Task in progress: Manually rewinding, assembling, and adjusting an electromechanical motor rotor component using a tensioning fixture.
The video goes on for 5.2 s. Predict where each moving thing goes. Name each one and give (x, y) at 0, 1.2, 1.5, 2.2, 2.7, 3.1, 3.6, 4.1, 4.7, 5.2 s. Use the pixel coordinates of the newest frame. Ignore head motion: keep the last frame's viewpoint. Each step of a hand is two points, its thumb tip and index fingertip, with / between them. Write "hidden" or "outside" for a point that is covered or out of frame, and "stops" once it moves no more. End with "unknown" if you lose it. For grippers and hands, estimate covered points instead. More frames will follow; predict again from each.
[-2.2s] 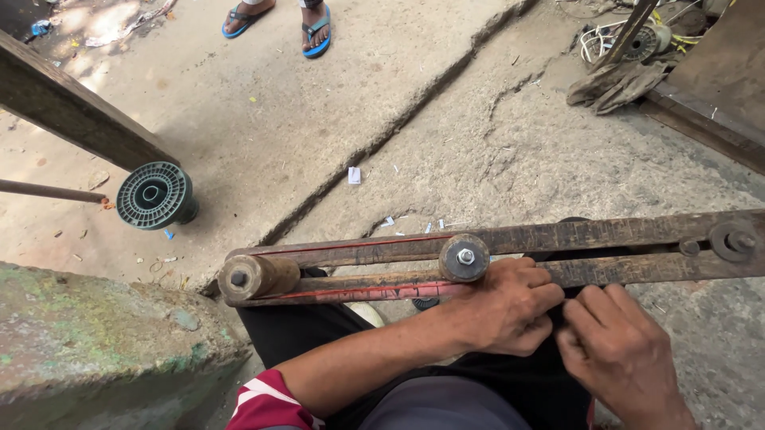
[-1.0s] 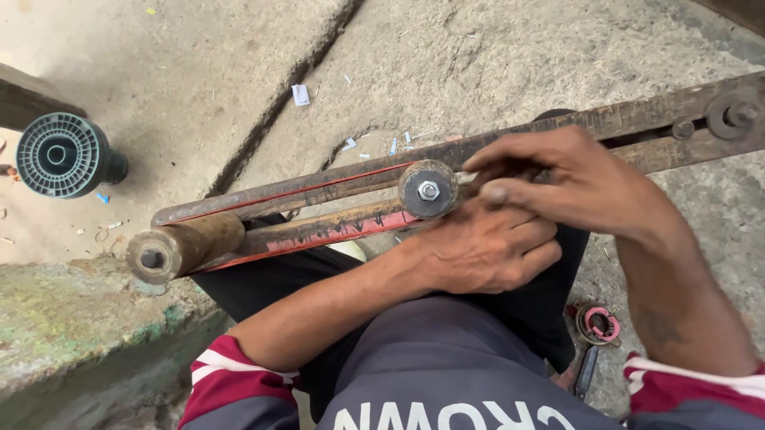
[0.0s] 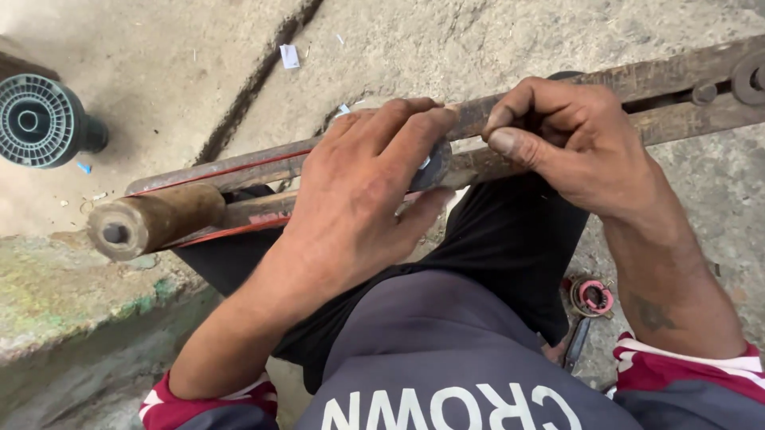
slotted wooden winding fixture with rollers: (448, 155) (460, 151) (458, 133) (423, 146) (403, 161) (422, 162) (422, 185) (404, 183) (404, 177) (424, 169)
thin copper wire piece: (478, 136) hidden hidden hidden (498, 298) hidden hidden hidden hidden hidden
left hand: (446, 195)/(456, 108) (456, 145)/(456, 112) (449, 139)/(451, 106) (442, 156)/(419, 111) (434, 181)/(429, 111) (447, 185)/(451, 111) (442, 206)/(449, 136) (438, 203)/(442, 121) (438, 204)/(432, 90) (440, 198)/(436, 124)
right hand: (502, 140)/(497, 132) (410, 253)/(406, 236) (403, 239)/(396, 221) (439, 253)/(436, 255) (514, 282)/(509, 267) (661, 262)/(629, 243) outside/(762, 254) (628, 116)/(622, 103) (474, 105)/(469, 91) (531, 179)/(534, 165)

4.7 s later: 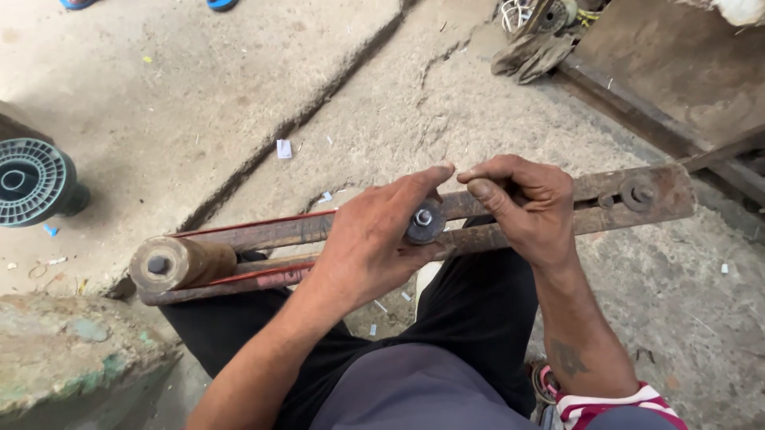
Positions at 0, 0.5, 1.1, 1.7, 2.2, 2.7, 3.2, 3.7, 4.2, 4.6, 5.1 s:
slotted wooden winding fixture with rollers: (421, 229) (435, 225) (460, 221) (456, 229) (453, 230) (458, 229) (456, 229) (458, 229) (454, 226) (467, 216) (476, 213)
left hand: (444, 254)/(449, 169) (445, 249)/(448, 192) (447, 254)/(453, 196) (450, 260)/(453, 204) (450, 262)/(453, 208) (451, 262)/(455, 208) (450, 264)/(450, 209) (453, 262)/(457, 209) (449, 255)/(451, 205) (456, 251)/(458, 193) (463, 244)/(461, 187)
right hand: (471, 183)/(468, 174) (510, 243)/(512, 232) (521, 307)/(520, 297) (496, 323)/(493, 313) (500, 345)/(499, 333) (497, 377)/(497, 368) (505, 395)/(502, 388) (553, 281)/(551, 264) (444, 176)/(441, 173) (604, 334)/(590, 339) (458, 242)/(460, 233)

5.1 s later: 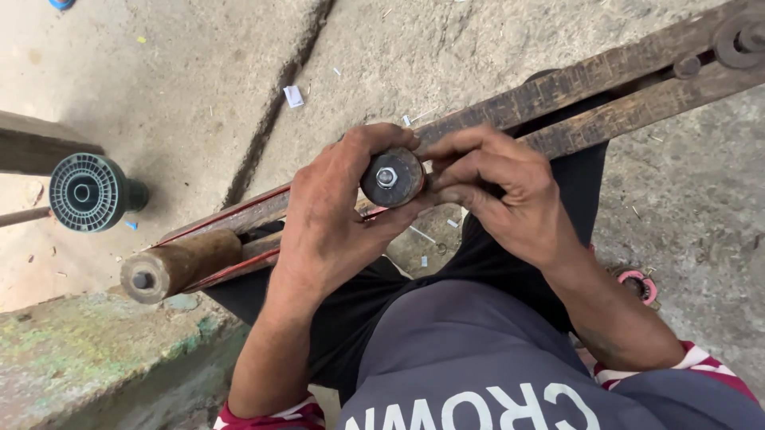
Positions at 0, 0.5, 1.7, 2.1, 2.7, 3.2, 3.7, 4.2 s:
thin copper wire piece: (428, 173) (433, 155) (436, 163) (435, 162) (439, 164) (447, 161) (452, 159) (436, 169)
left hand: (433, 201)/(404, 136) (442, 201)/(411, 140) (420, 176)/(411, 172) (445, 194)/(419, 164) (420, 172)/(413, 167) (421, 173)/(414, 163) (421, 181)/(417, 171) (424, 185)/(418, 176)
right hand: (438, 194)/(439, 181) (453, 151)/(456, 147) (453, 135)/(454, 123) (451, 143)/(449, 131) (458, 143)/(459, 130) (473, 143)/(472, 134) (482, 136)/(484, 127) (442, 174)/(446, 159)

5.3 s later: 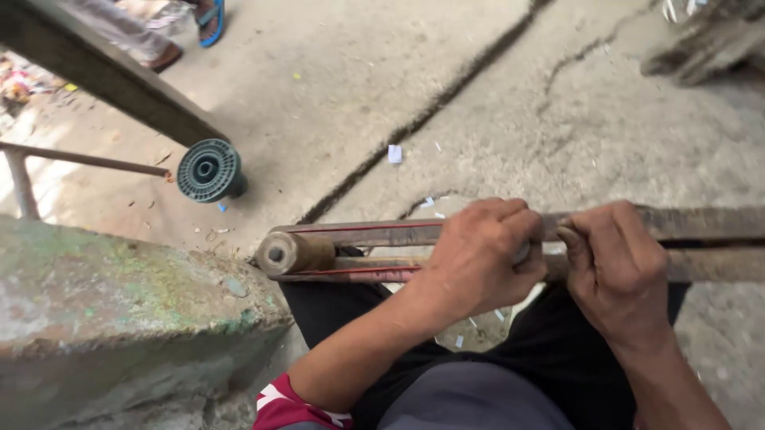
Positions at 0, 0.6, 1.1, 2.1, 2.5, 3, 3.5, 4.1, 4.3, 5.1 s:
slotted wooden winding fixture with rollers: (532, 245) (558, 241) (554, 242) (548, 241) (546, 242) (542, 241) (539, 236) (538, 240) (537, 242) (564, 241)
left hand: (531, 244)/(526, 236) (538, 248)/(535, 241) (541, 252)/(537, 243) (543, 249)/(540, 239) (542, 249)/(536, 242) (541, 255)/(534, 243) (540, 253)/(531, 244) (541, 260)/(532, 246) (538, 258)/(532, 249) (564, 237)/(551, 238)
right hand: (564, 222)/(574, 225) (556, 266)/(575, 268) (565, 233)/(580, 233) (567, 251)/(579, 254) (575, 240)/(586, 248) (581, 214)/(593, 227) (564, 253)/(582, 256) (568, 268)/(581, 270) (598, 213)/(595, 223) (503, 305)/(514, 279)

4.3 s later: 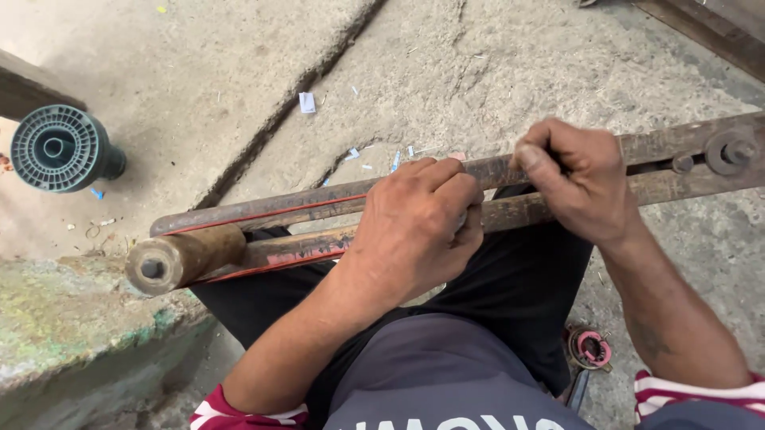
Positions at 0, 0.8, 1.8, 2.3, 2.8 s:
slotted wooden winding fixture with rollers: (469, 197) (496, 191) (484, 206) (485, 225) (497, 203)
left hand: (472, 214)/(464, 206) (495, 188)/(482, 190) (485, 221)/(473, 198) (482, 246)/(480, 208) (476, 254)/(498, 200)
right hand: (525, 152)/(523, 163) (444, 268)/(451, 236) (429, 277)/(442, 279) (431, 282)/(421, 271) (413, 274)/(415, 258)

